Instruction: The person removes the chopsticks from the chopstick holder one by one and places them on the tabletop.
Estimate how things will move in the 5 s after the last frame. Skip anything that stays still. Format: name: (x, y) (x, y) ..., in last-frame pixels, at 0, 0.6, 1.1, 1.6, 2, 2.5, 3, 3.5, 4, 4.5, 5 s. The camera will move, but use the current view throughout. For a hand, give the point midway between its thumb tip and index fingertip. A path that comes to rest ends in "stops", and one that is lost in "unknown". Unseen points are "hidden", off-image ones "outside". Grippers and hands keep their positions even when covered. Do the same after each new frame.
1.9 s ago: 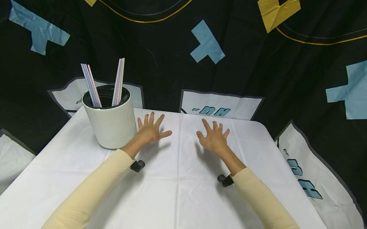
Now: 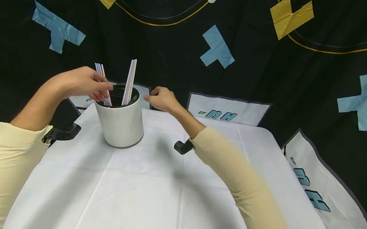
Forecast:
white cylindrical chopstick holder: (120, 118) (120, 118) (120, 117) (120, 117) (124, 119) (139, 121) (166, 124) (185, 127) (189, 128) stops
pale green chopstick: (132, 83) (132, 83) (132, 82) (133, 83) (136, 84) (155, 87) (185, 92) (207, 96) (211, 97) stops
pink chopstick: (130, 83) (130, 83) (130, 82) (131, 83) (135, 84) (153, 87) (183, 92) (206, 96) (210, 97) stops
lavender chopstick: (128, 83) (128, 83) (129, 82) (129, 83) (133, 84) (151, 87) (181, 92) (203, 96) (208, 97) stops
pale green chopstick: (127, 83) (127, 83) (127, 82) (128, 83) (131, 84) (149, 87) (179, 92) (202, 96) (206, 97) stops
left hand: (113, 88) (93, 90) (101, 90) (102, 90) (106, 91) (123, 95) (151, 100) (172, 104) (176, 105) stops
right hand: (149, 96) (138, 93) (138, 95) (138, 96) (142, 97) (158, 100) (185, 104) (205, 107) (210, 108) stops

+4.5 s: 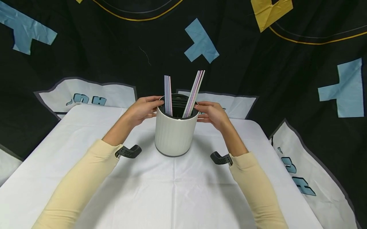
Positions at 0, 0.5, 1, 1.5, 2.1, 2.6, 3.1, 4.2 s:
pale green chopstick: (197, 94) (197, 94) (197, 94) (197, 94) (198, 89) (203, 78) (214, 70) (246, 126)
right hand: (196, 105) (196, 105) (201, 99) (195, 99) (196, 94) (203, 80) (218, 64) (247, 119)

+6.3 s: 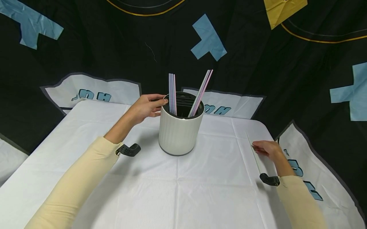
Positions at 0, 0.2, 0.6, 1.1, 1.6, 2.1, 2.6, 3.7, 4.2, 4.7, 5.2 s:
pink chopstick: (203, 94) (203, 94) (203, 94) (203, 94) (203, 94) (206, 87) (217, 82) (249, 127) (250, 146) (249, 152) (248, 154)
right hand: (253, 143) (252, 138) (236, 116) (210, 96) (202, 98) (205, 90) (220, 77) (249, 118) (249, 138) (248, 143) (249, 144)

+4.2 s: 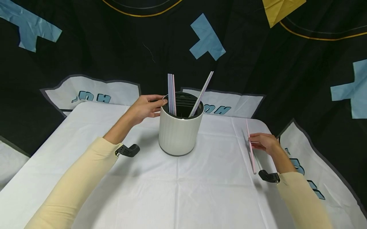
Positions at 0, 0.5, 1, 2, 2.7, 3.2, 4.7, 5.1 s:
pink chopstick: (250, 146) (249, 152) stops
lavender chopstick: (202, 94) (202, 94) (202, 94) (202, 94) (202, 94) (204, 91) (230, 87) (236, 102)
right hand: (249, 137) (249, 143) (250, 143) (213, 99) (201, 102) (203, 97) (235, 82) (241, 95)

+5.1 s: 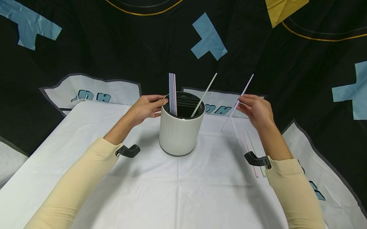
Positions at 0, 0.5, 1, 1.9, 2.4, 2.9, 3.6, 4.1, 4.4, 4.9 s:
lavender chopstick: (238, 102) (245, 125) (246, 144) (245, 149) (244, 151) stops
right hand: (242, 95) (248, 118) (247, 135) (246, 142) (245, 143) (245, 143) (237, 127) (218, 102) (208, 97) (204, 99)

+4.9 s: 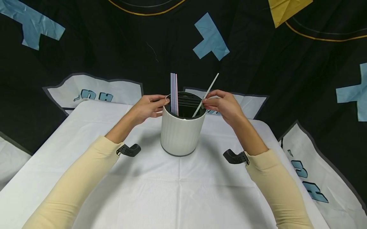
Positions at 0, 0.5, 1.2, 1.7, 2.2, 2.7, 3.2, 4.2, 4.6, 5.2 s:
pale green chopstick: (206, 95) (210, 92) (230, 87) (244, 106) (244, 132) (241, 147) (240, 153) (240, 154) (240, 154) hidden
right hand: (205, 99) (210, 93) (238, 80) (250, 97) (245, 123) (241, 138) (240, 141) (222, 106) (197, 95) (178, 98)

